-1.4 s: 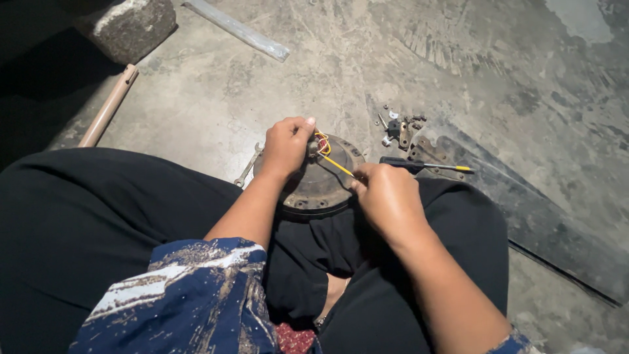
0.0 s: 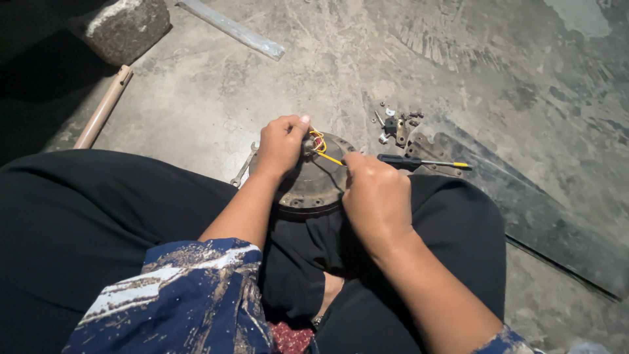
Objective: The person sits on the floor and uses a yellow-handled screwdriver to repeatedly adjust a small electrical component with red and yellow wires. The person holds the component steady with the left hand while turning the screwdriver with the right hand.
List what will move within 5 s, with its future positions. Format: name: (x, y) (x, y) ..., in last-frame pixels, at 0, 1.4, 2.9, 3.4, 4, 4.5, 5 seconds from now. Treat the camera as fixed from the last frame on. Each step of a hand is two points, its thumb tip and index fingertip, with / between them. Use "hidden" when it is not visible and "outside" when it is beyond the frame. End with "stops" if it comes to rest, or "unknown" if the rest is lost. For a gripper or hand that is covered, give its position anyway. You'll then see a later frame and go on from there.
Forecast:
screwdriver with yellow shaft and green handle: (340, 163) (344, 173) (340, 168) (340, 166) (339, 167) (336, 167) (373, 132)
right hand: (358, 174)/(348, 165) (351, 179)/(355, 181) (341, 176)/(347, 169) (344, 176)/(345, 163) (343, 175)/(350, 154) (338, 172)/(347, 167) (364, 148)/(370, 142)

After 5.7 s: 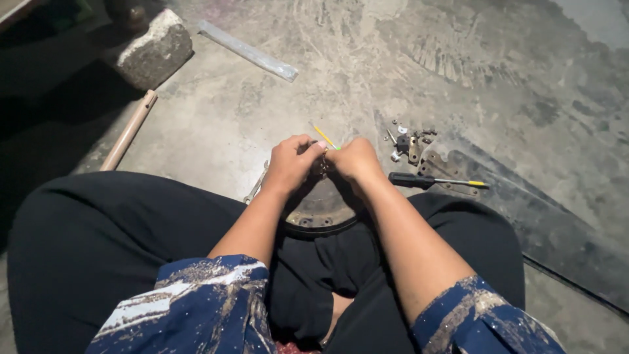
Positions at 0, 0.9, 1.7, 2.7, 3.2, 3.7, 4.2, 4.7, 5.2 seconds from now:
screwdriver with yellow shaft and green handle: (330, 143) (348, 136) (358, 177) (365, 136) (351, 154) (361, 158) (358, 172) (354, 173) (351, 175)
round fan motor with red and yellow wires: (317, 193) (322, 186) (322, 182) (329, 177) (321, 177) (327, 191) stops
left hand: (320, 146)/(315, 151) (318, 144)/(317, 142) (311, 136)/(301, 130) (322, 133)/(312, 137) (309, 128)/(300, 135) (317, 140)/(312, 155) stops
right hand: (328, 157)/(340, 167) (342, 149)/(344, 147) (368, 185)/(365, 175) (364, 139)/(360, 146) (359, 162)/(356, 170) (375, 169)/(373, 162) (369, 179)/(367, 169) (364, 181)/(363, 171) (358, 179)/(359, 174)

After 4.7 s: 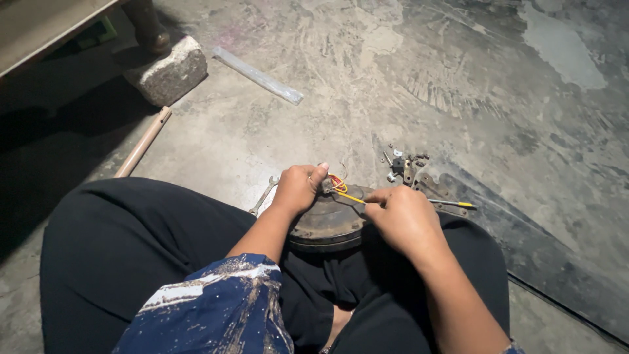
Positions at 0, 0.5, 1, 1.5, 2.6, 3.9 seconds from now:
screwdriver with yellow shaft and green handle: (360, 201) (357, 202) (351, 202) (338, 197) (353, 200) (368, 199)
right hand: (369, 209)/(369, 199) (365, 207)/(364, 202) (362, 210)/(361, 213) (345, 201)/(355, 199) (360, 202)/(375, 193) (378, 208)/(382, 197)

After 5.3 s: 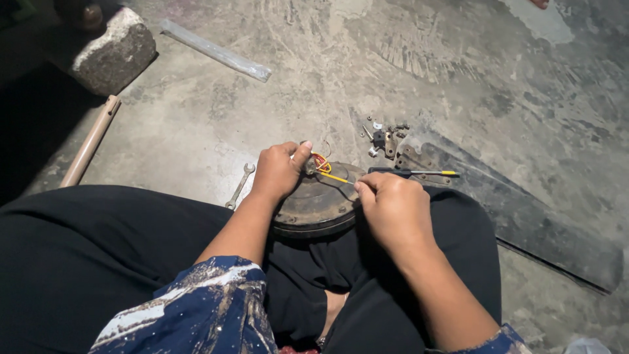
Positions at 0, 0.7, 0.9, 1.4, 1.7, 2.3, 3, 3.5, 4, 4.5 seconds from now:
screwdriver with yellow shaft and green handle: (347, 181) (341, 180) (341, 178) (338, 179) (332, 186) (346, 184) (346, 184) (342, 187) (336, 183) (334, 178)
right hand: (357, 183)/(361, 180) (349, 182)/(361, 189) (346, 178)/(359, 185) (343, 176)/(355, 184) (338, 196)/(345, 200) (354, 192)/(356, 184) (352, 188)/(354, 183) (347, 191)/(347, 189) (350, 195)/(351, 195) (355, 194)/(343, 178)

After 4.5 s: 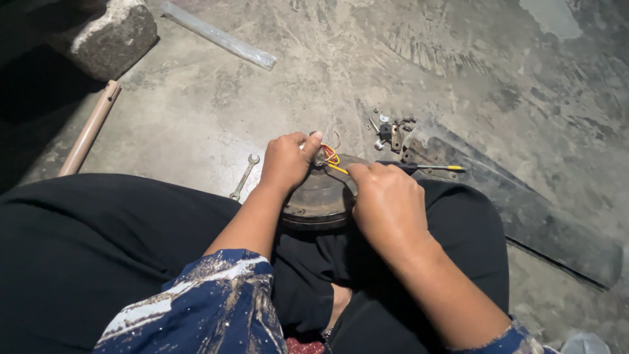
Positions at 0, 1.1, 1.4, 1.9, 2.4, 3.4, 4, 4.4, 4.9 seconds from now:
screwdriver with yellow shaft and green handle: (345, 172) (362, 172) (358, 173) (354, 174) (350, 176) (359, 179) stops
right hand: (366, 189)/(354, 172) (372, 179)/(373, 169) (367, 178)/(368, 168) (359, 179)/(368, 181) (357, 187)/(363, 191) (377, 188)/(367, 167) (356, 184)/(371, 168) (367, 170)/(382, 162) (363, 177)/(377, 174)

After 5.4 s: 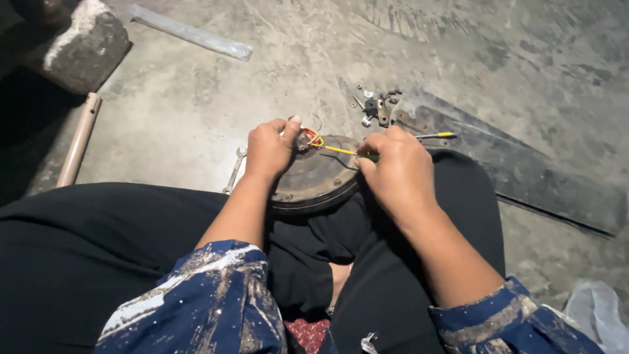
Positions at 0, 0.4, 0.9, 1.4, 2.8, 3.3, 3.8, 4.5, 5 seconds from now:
screwdriver with yellow shaft and green handle: (353, 153) (340, 153) (334, 157) (329, 158) (323, 155) (326, 158) (338, 156) (329, 159) (322, 161)
right hand: (357, 162)/(363, 152) (344, 162)/(350, 154) (339, 164)/(344, 158) (343, 164)/(341, 164) (337, 155)/(338, 140) (328, 162)/(338, 156) (344, 162)/(347, 152) (337, 164)/(339, 163) (331, 175)/(336, 173)

